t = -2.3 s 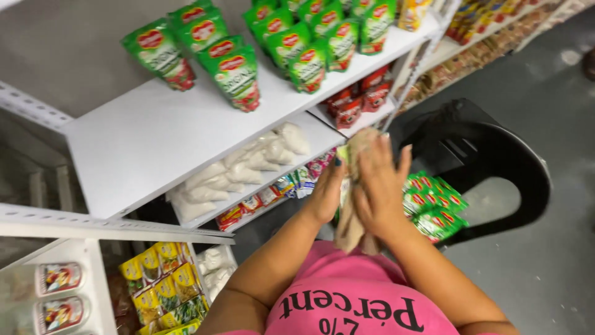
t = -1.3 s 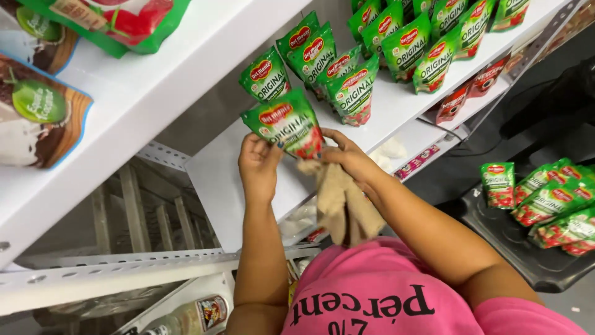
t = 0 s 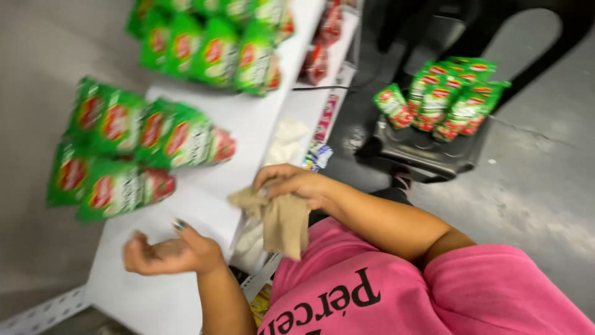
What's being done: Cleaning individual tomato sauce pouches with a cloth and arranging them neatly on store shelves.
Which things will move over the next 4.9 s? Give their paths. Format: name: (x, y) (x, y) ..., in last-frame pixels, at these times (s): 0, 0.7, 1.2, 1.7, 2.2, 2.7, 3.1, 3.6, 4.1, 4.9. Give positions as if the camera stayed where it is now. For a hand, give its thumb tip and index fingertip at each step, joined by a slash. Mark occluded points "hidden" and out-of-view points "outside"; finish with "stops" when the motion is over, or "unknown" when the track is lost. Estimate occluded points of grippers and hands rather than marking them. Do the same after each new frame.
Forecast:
beige cloth: (279, 219) (456, 102) (425, 119) (426, 129) (291, 242) (246, 268) (234, 247) (275, 228) (192, 249) (253, 237)
green tomato sauce pouch: (462, 115) (462, 115) (450, 102) (389, 157) (292, 203) (249, 233) (228, 217) (245, 246) (206, 228) (140, 274)
left hand: (178, 220)/(142, 234) (393, 177)/(394, 159) (393, 161)/(391, 142) (384, 163)/(395, 146) (257, 196)/(294, 180) (221, 221)/(253, 231) (202, 221)/(229, 194) (243, 247)/(217, 211) (198, 231)/(215, 209) (137, 284)/(117, 255)
right hand: (269, 191)/(262, 182) (444, 119)/(458, 91) (431, 118)/(427, 117) (398, 115)/(397, 101) (298, 275)/(272, 254) (258, 301)/(231, 287) (255, 290)/(228, 267) (251, 221)/(256, 191) (205, 308)/(177, 263) (251, 247)/(225, 222)

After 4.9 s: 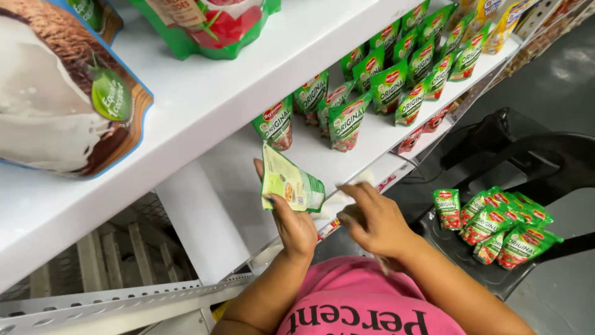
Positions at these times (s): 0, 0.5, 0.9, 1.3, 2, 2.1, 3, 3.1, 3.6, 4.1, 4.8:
beige cloth: (358, 219) (384, 227) (355, 226) (325, 223) (368, 221) (397, 217) (509, 245) (502, 246) (496, 251) (530, 241) (412, 211)
green tomato sauce pouch: (291, 183) (330, 196) (290, 144) (295, 143) (268, 138) stops
green tomato sauce pouch: (525, 246) (525, 246) (525, 246) (525, 246) (525, 246) (525, 246) (525, 246) (525, 246) (498, 224) (510, 203) (390, 247)
left hand: (276, 192)/(259, 163) (310, 193)/(301, 169) (276, 151)/(269, 149) (280, 145)/(273, 142) (287, 153)/(250, 153) (323, 172)/(297, 167) (445, 228)/(449, 212) (442, 228)/(444, 212) (457, 224)/(454, 212) (456, 229)/(457, 194) (375, 213)/(398, 217)
right hand: (349, 227)/(340, 193) (348, 229)/(334, 209) (315, 197)/(316, 163) (298, 190)/(311, 150) (353, 188)/(342, 182) (391, 180)/(386, 173) (517, 243)/(531, 234) (511, 236)/(523, 234) (495, 249)/(497, 242) (506, 219)/(505, 218) (401, 243)/(401, 208)

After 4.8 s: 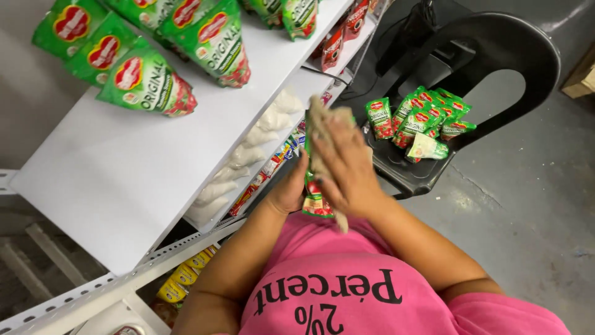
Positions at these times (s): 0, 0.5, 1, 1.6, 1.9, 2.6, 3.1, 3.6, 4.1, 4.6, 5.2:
beige cloth: (327, 140) (292, 167) (274, 166) (308, 215) (347, 149) (260, 132) (322, 189) (283, 180) (266, 167) (260, 167) (329, 136)
green tomato sauce pouch: (316, 181) (278, 185) (266, 173) (294, 182) (276, 166) (251, 158) (201, 159) (222, 133) (211, 108) (213, 107) (179, 107)
left hand: (300, 149)/(328, 148) (257, 158)/(297, 157) (248, 157)/(279, 144) (298, 176)/(278, 148) (272, 151)/(265, 132) (237, 143)/(262, 134) (180, 162)/(165, 134) (214, 154)/(203, 134) (191, 123)/(189, 120) (206, 125)/(185, 122) (330, 154)/(338, 129)
right hand: (320, 177)/(314, 138) (291, 172)/(278, 142) (272, 175)/(265, 134) (309, 169)/(312, 145) (367, 145)/(368, 125) (266, 172)/(248, 145) (242, 200)/(241, 146) (257, 159)/(243, 137) (242, 141)/(244, 104) (238, 140)/(240, 107) (337, 131)/(338, 114)

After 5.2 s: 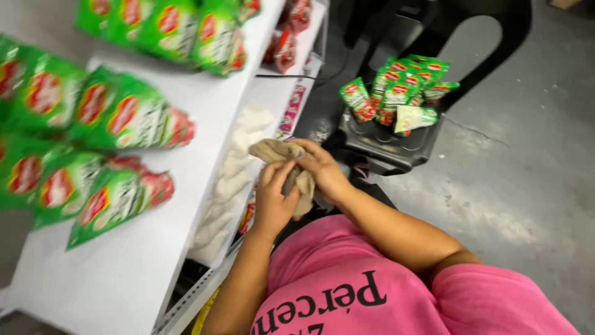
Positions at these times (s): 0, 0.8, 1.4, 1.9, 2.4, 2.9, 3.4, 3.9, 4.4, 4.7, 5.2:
beige cloth: (288, 167) (410, 114) (418, 116) (400, 90) (296, 180) (288, 208) (314, 196) (298, 222) (302, 238) (297, 220) (317, 295)
green tomato sauce pouch: (415, 118) (417, 99) (399, 97) (330, 163) (280, 194) (271, 211) (278, 215) (279, 220) (286, 205) (272, 234) (233, 280)
left hand: (295, 187)/(294, 162) (359, 134)/(357, 112) (372, 113)/(368, 82) (310, 143)/(330, 139) (256, 180)/(280, 172) (245, 196)/(266, 179) (242, 205)/(266, 183) (281, 225)/(276, 172) (250, 201)/(293, 190) (239, 208)/(298, 205) (225, 298)/(220, 221)
right hand: (296, 159)/(292, 139) (378, 103)/(405, 91) (411, 111)/(402, 97) (388, 96)/(400, 62) (278, 220)/(254, 202) (284, 229)/(266, 202) (320, 178)/(304, 165) (289, 255)/(291, 205) (286, 266)/(264, 234) (299, 230)/(282, 192) (318, 285)/(294, 297)

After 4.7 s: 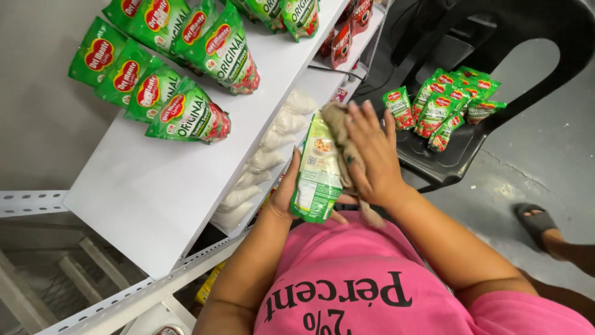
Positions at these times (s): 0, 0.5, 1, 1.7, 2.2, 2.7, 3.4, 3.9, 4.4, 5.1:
beige cloth: (349, 154) (353, 225) (213, 214) (199, 188) (196, 216) (362, 176) (452, 148) (410, 169) (369, 162) (262, 249)
green tomato sauce pouch: (318, 169) (292, 189) (161, 157) (142, 125) (79, 152) stops
green tomato sauce pouch: (484, 111) (484, 111) (484, 111) (484, 111) (484, 111) (484, 111) (456, 144) (398, 157) (327, 175) (285, 198)
left hand: (291, 143)/(344, 155) (266, 213)/(270, 154) (127, 175)/(119, 176) (86, 130)/(73, 126) (17, 180)/outside (347, 184)/(357, 167) (344, 198)/(342, 193) (381, 175)/(389, 143) (324, 159)/(339, 141) (243, 203)/(272, 181)
right hand: (348, 164)/(340, 125) (354, 218)/(330, 223) (177, 202)/(157, 179) (147, 160)/(145, 126) (180, 211)/(160, 201) (380, 166)/(382, 152) (451, 146)/(464, 143) (414, 159)/(416, 152) (387, 149)/(376, 119) (269, 270)/(254, 234)

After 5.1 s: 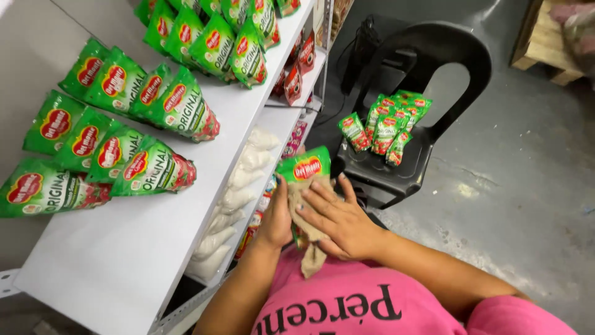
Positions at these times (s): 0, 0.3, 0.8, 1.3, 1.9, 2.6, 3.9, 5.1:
beige cloth: (310, 219) (313, 203) (315, 201) (345, 226) (325, 208) (328, 177) (189, 262) (256, 240)
green tomato sauce pouch: (305, 186) (284, 198) (292, 201) (312, 190) (318, 158) (293, 174) (49, 228) (61, 191)
left hand: (280, 176)/(302, 154) (265, 190)/(284, 159) (286, 204)/(302, 174) (280, 174)/(293, 159) (273, 177)/(324, 150) (254, 201)/(281, 146) (58, 237)/(53, 237) (99, 243)/(61, 250)
right hand: (322, 238)/(298, 204) (306, 229)/(298, 191) (309, 214)/(309, 173) (329, 223)/(325, 180) (313, 216)/(293, 182) (315, 204)/(306, 153) (134, 251)/(118, 207) (246, 239)/(220, 225)

